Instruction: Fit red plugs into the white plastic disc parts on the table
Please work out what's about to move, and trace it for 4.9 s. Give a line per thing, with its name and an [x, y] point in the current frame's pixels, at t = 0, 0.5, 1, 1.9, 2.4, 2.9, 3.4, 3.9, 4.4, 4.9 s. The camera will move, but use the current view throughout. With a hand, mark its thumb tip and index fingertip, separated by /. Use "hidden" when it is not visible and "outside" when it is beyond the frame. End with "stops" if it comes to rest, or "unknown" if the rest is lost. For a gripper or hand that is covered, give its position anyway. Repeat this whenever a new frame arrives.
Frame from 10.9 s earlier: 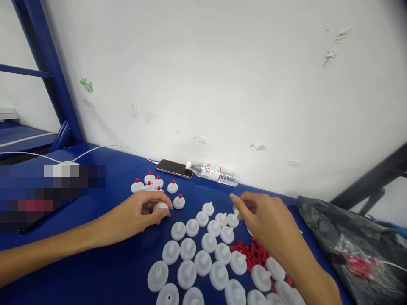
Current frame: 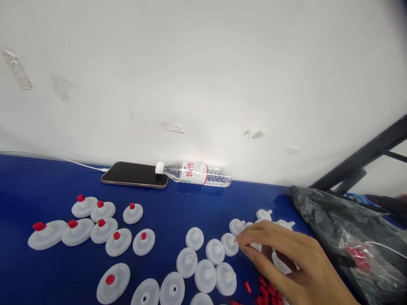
white plastic disc: [172, 289] [172, 289] outside outside outside [165, 265] [148, 227] [166, 256] [165, 282] [161, 282]
small red plug: [237, 240] [252, 235] [251, 293] outside outside [175, 283] [172, 277] [169, 270] [166, 263] [164, 265]
right hand: [248, 247]/[238, 244] [256, 243]/[245, 232] [256, 304]/outside outside unknown

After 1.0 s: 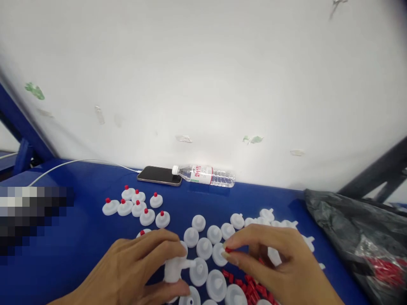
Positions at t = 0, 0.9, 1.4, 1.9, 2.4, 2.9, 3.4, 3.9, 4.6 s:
white plastic disc: [175, 267] [199, 272] [198, 275] [175, 227] [165, 204] [176, 226] [173, 232] stops
white plastic disc: hidden hidden hidden hidden [156, 270] [156, 270] [156, 270] [161, 262] [182, 263]
small red plug: [228, 250] [215, 275] [194, 252] [180, 234] [178, 230] [176, 226] [175, 221] stops
small red plug: hidden hidden hidden hidden hidden hidden hidden [236, 248] [216, 267]
left hand: [189, 289]/[184, 253] outside/[216, 270] outside/[216, 269] [184, 246]/[187, 226] [172, 215]/[176, 199] [169, 225]/[181, 224] [160, 242]/[168, 242] [158, 272]/[158, 265] [178, 270]/[196, 245]
right hand: [226, 251]/[227, 253] [223, 287]/[214, 287] [220, 304]/outside [246, 265]/[221, 247] [231, 253]/[220, 257] [233, 251]/[218, 257] [249, 267]/[239, 270] [244, 246]/[236, 253] [226, 270]/[211, 256]

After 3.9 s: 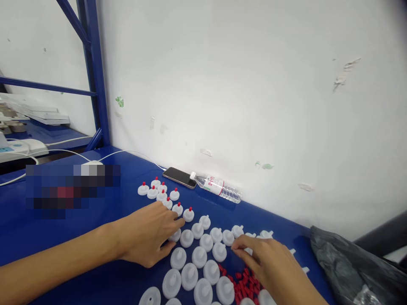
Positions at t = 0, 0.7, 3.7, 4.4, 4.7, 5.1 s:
white plastic disc: [176, 235] [194, 234] [199, 245] hidden hidden hidden
small red plug: [233, 248] [216, 246] [206, 255] hidden hidden hidden
left hand: [173, 241]/[173, 237] [189, 241]/[206, 225] [193, 250]/[207, 234] [179, 226]/[186, 220] [180, 226]/[187, 226] [187, 248]/[187, 238]
right hand: [240, 249]/[232, 252] [224, 250]/[215, 238] [215, 263]/[215, 235] [231, 261]/[222, 269] [226, 263]/[218, 271] [225, 256]/[218, 263]

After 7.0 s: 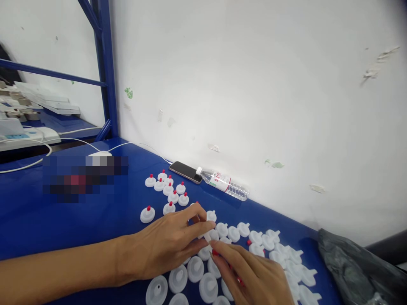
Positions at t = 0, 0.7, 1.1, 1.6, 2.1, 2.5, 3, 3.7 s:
white plastic disc: [209, 235] [204, 238] [207, 240] [209, 239] [202, 231] [197, 234] [205, 230] [215, 264]
small red plug: [214, 252] [212, 249] [216, 251] [209, 247] [202, 242] [196, 246] [206, 252] [215, 280]
left hand: [203, 240]/[218, 229] [202, 243]/[215, 231] [205, 256]/[222, 230] [216, 272]/[224, 230] [200, 246]/[220, 224] [197, 248]/[214, 235] [201, 250]/[221, 217] [221, 288]/[230, 255]

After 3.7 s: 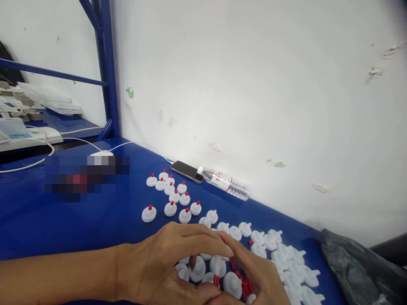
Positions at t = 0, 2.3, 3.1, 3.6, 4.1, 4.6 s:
white plastic disc: [218, 264] [211, 246] [190, 228] hidden hidden hidden
white plastic disc: [185, 250] [185, 250] [185, 250] [184, 250] [192, 245] [202, 238]
small red plug: [217, 280] hidden [188, 221] hidden hidden hidden
left hand: [223, 288]/[232, 255] [206, 237]/[216, 236] [193, 220]/[197, 224] [190, 251]/[194, 247] [190, 243]/[188, 245] [192, 241]/[198, 243]

